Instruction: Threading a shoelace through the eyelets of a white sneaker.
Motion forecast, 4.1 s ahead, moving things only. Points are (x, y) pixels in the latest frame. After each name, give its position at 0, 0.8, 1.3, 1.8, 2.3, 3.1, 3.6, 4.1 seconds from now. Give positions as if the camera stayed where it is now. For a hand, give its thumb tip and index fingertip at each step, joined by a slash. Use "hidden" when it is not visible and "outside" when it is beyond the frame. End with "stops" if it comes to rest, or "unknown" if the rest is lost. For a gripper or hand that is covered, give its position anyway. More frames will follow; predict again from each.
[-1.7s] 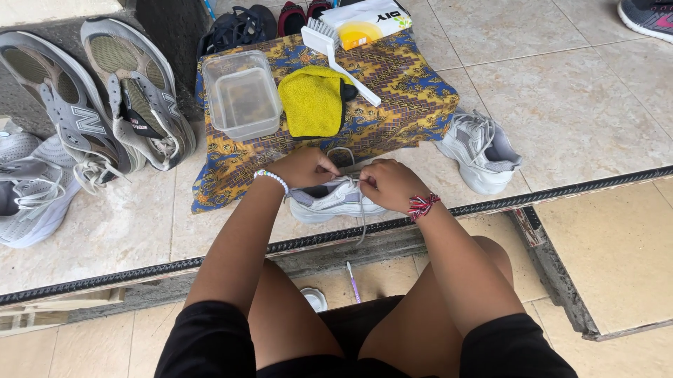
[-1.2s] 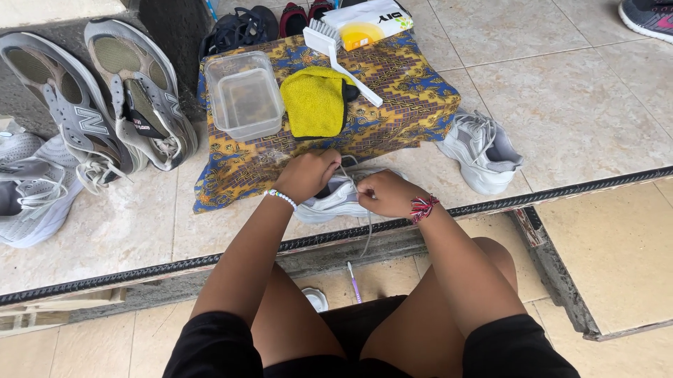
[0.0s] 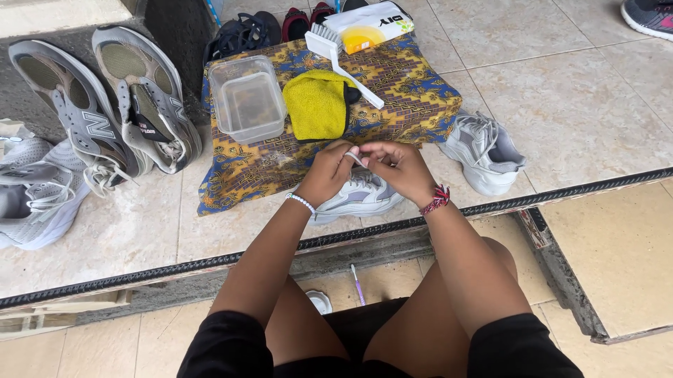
white shoelace: (356, 160) (346, 168) (348, 170) (351, 172) (354, 183) (351, 176) stops
left hand: (354, 148)/(357, 165) (346, 165)/(349, 160) (345, 176)/(347, 171) (344, 169)/(340, 166) (344, 161)/(347, 160) (339, 158)/(341, 159) (336, 155)/(339, 158) (342, 157)/(344, 161)
right hand: (366, 162)/(362, 148) (351, 172)/(346, 170) (351, 174)/(346, 175) (362, 163)/(359, 161) (365, 195)/(360, 198) (370, 178)/(380, 192) (359, 198)/(375, 207) (362, 188)/(379, 199)

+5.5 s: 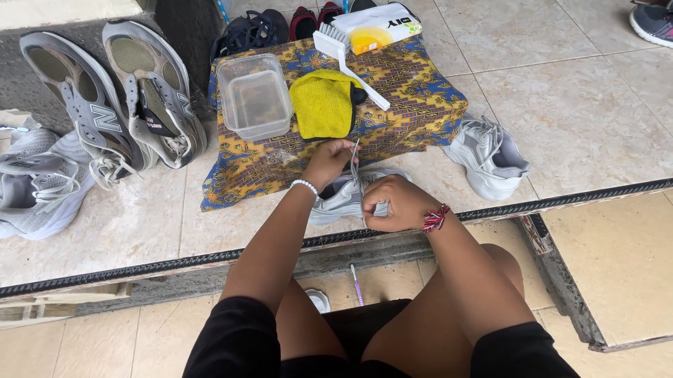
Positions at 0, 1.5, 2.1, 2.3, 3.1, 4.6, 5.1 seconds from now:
left hand: (351, 154)/(361, 153) (347, 178)/(343, 173) (361, 163)/(352, 150) (364, 160)/(355, 143) (349, 145)/(353, 145) (355, 170)/(355, 163) (323, 218)/(308, 183)
right hand: (365, 215)/(373, 221) (369, 184)/(366, 180) (354, 211)/(367, 192) (350, 203)/(365, 196) (367, 182)/(354, 168) (358, 198)/(373, 211) (370, 209)/(370, 174)

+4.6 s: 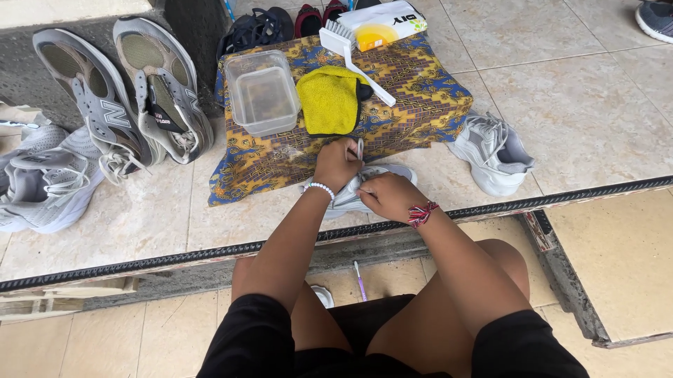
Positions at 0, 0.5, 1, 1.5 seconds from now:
left hand: (359, 164)/(359, 157) (328, 211)/(313, 176) (322, 211)/(308, 171) (342, 174)/(345, 171)
right hand: (362, 191)/(377, 204) (374, 202)/(374, 168) (402, 170)/(397, 166) (366, 200)/(364, 196)

